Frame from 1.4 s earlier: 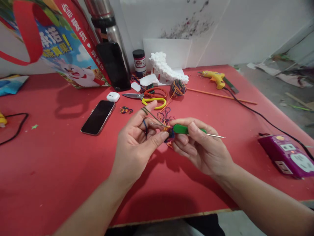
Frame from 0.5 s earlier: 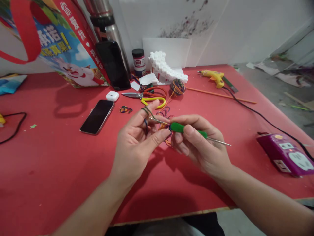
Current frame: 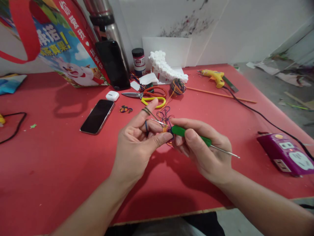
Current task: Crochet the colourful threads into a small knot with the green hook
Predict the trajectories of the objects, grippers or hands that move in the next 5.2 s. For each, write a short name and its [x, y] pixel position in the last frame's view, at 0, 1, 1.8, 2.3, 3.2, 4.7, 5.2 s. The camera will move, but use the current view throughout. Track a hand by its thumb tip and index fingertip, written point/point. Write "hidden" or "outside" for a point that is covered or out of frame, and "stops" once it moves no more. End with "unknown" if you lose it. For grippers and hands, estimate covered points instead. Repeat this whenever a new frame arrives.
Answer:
green-handled crochet hook: [186, 134] [186, 141] [192, 134] [194, 130] [193, 136] [183, 158] [195, 155]
small multicoloured crocheted thread piece: [168, 133] [170, 131] [169, 147] [166, 142] [163, 135] [163, 134] [161, 132]
left hand: [176, 131]/[159, 100] [180, 133]/[168, 112] [173, 145]/[179, 112] [169, 140]/[173, 110] [166, 133]/[160, 110] [163, 128]/[162, 102] [161, 127]/[165, 98]
right hand: [185, 130]/[173, 120] [176, 143]/[168, 122] [189, 116]/[182, 140] [193, 113]/[184, 135] [187, 123]/[173, 134] [169, 149]/[162, 137] [177, 147]/[165, 142]

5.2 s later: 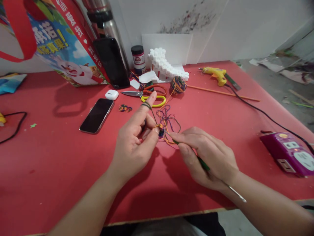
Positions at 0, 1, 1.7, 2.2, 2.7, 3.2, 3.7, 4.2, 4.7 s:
green-handled crochet hook: [195, 156] [198, 131] [206, 142] [205, 138] [203, 135] [194, 135] [189, 129] [188, 127] [191, 134]
small multicoloured crocheted thread piece: [161, 131] [162, 142] [163, 135] [161, 136] [162, 135] [172, 139] [170, 132] [168, 130] [172, 133]
left hand: [160, 127]/[164, 97] [165, 139]/[176, 105] [161, 131]/[181, 122] [160, 129]/[173, 118] [161, 129]/[169, 118] [171, 133]/[173, 109] [173, 130]/[166, 109] [171, 126]/[163, 108] [175, 130]/[162, 109]
right hand: [176, 147]/[164, 142] [188, 116]/[186, 132] [194, 129]/[182, 137] [195, 123]/[186, 133] [197, 119]/[185, 131] [192, 120]/[181, 133] [187, 114]/[178, 126] [187, 114]/[176, 124] [188, 126]/[176, 125]

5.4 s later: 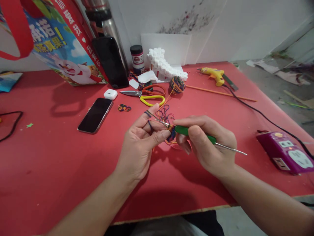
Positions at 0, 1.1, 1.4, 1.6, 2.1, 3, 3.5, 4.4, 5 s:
green-handled crochet hook: [190, 133] [185, 128] [183, 133] [182, 135] [183, 139] [187, 134] [200, 133] [184, 127] [183, 125]
small multicoloured crocheted thread piece: [171, 134] [168, 130] [166, 133] [165, 133] [165, 133] [162, 131] [162, 134] [166, 130] [165, 129]
left hand: [175, 129]/[160, 108] [173, 127]/[159, 101] [170, 127]/[154, 99] [171, 127]/[150, 99] [170, 128]/[153, 107] [166, 131]/[150, 101] [165, 135]/[154, 102] [170, 131]/[156, 103] [166, 126]/[154, 102]
right hand: [188, 127]/[175, 125] [182, 119]/[175, 122] [181, 130]/[171, 125] [174, 133]/[164, 129] [176, 141]/[164, 126] [183, 135]/[171, 125] [194, 124]/[183, 127] [186, 115]/[175, 120] [184, 114]/[174, 118]

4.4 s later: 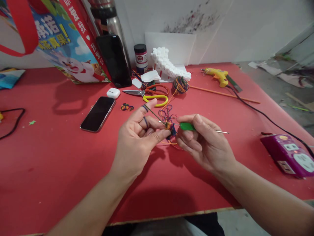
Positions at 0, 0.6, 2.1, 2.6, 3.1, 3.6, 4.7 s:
green-handled crochet hook: [190, 127] [190, 126] [199, 126] [202, 126] [204, 127] [207, 127] [197, 128]
small multicoloured crocheted thread piece: [171, 130] [171, 129] [169, 133] [168, 133] [167, 133] [171, 139] [167, 133]
left hand: [175, 132]/[161, 102] [171, 126]/[160, 102] [171, 127]/[156, 98] [171, 127]/[156, 98] [170, 127]/[157, 98] [175, 132]/[166, 100] [169, 124]/[155, 95]
right hand: [193, 115]/[182, 120] [191, 114]/[180, 118] [197, 115]/[186, 122] [199, 114]/[189, 122] [198, 116]/[190, 121] [198, 117]/[192, 125] [194, 117]/[186, 123]

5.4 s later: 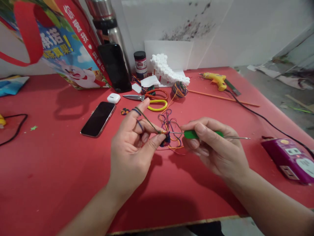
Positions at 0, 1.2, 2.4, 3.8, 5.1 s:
green-handled crochet hook: [198, 134] [189, 133] [194, 151] [199, 142] [199, 147]
small multicoloured crocheted thread piece: [166, 138] [166, 135] [173, 144] [171, 141] [171, 140]
left hand: [167, 129]/[151, 103] [165, 130]/[151, 101] [174, 138]/[158, 101] [170, 134]/[145, 92] [168, 129]/[151, 97]
right hand: [193, 122]/[186, 129] [187, 120]/[178, 127] [178, 149]/[167, 140] [191, 134]/[181, 135] [190, 141]/[175, 134]

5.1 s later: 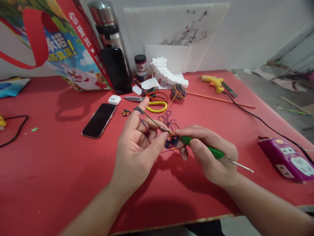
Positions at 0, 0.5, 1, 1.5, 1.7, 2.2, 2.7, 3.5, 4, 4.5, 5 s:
green-handled crochet hook: [198, 146] [197, 147] [192, 148] [197, 146] [196, 149] [197, 147] [194, 150] [198, 150] [200, 147] [206, 147] [214, 146]
small multicoloured crocheted thread piece: [172, 140] [170, 140] [172, 140] [174, 141] [172, 141] [174, 140] [175, 141] [173, 143] [170, 141] [169, 141] [171, 146]
left hand: [169, 129]/[153, 98] [165, 127]/[148, 102] [173, 132]/[146, 102] [176, 133]/[148, 105] [175, 133]/[147, 103] [176, 133]/[147, 102] [181, 136]/[149, 103] [180, 139]/[148, 100] [175, 136]/[145, 98] [175, 136]/[145, 94] [179, 145]/[151, 97]
right hand: [190, 140]/[176, 134] [189, 141]/[175, 134] [181, 146]/[168, 135] [183, 140]/[174, 139] [182, 149]/[172, 143] [182, 146]/[178, 138] [176, 149]/[171, 140] [188, 155]/[177, 141] [188, 148]/[178, 139] [192, 146]/[183, 139] [200, 143]/[191, 143]

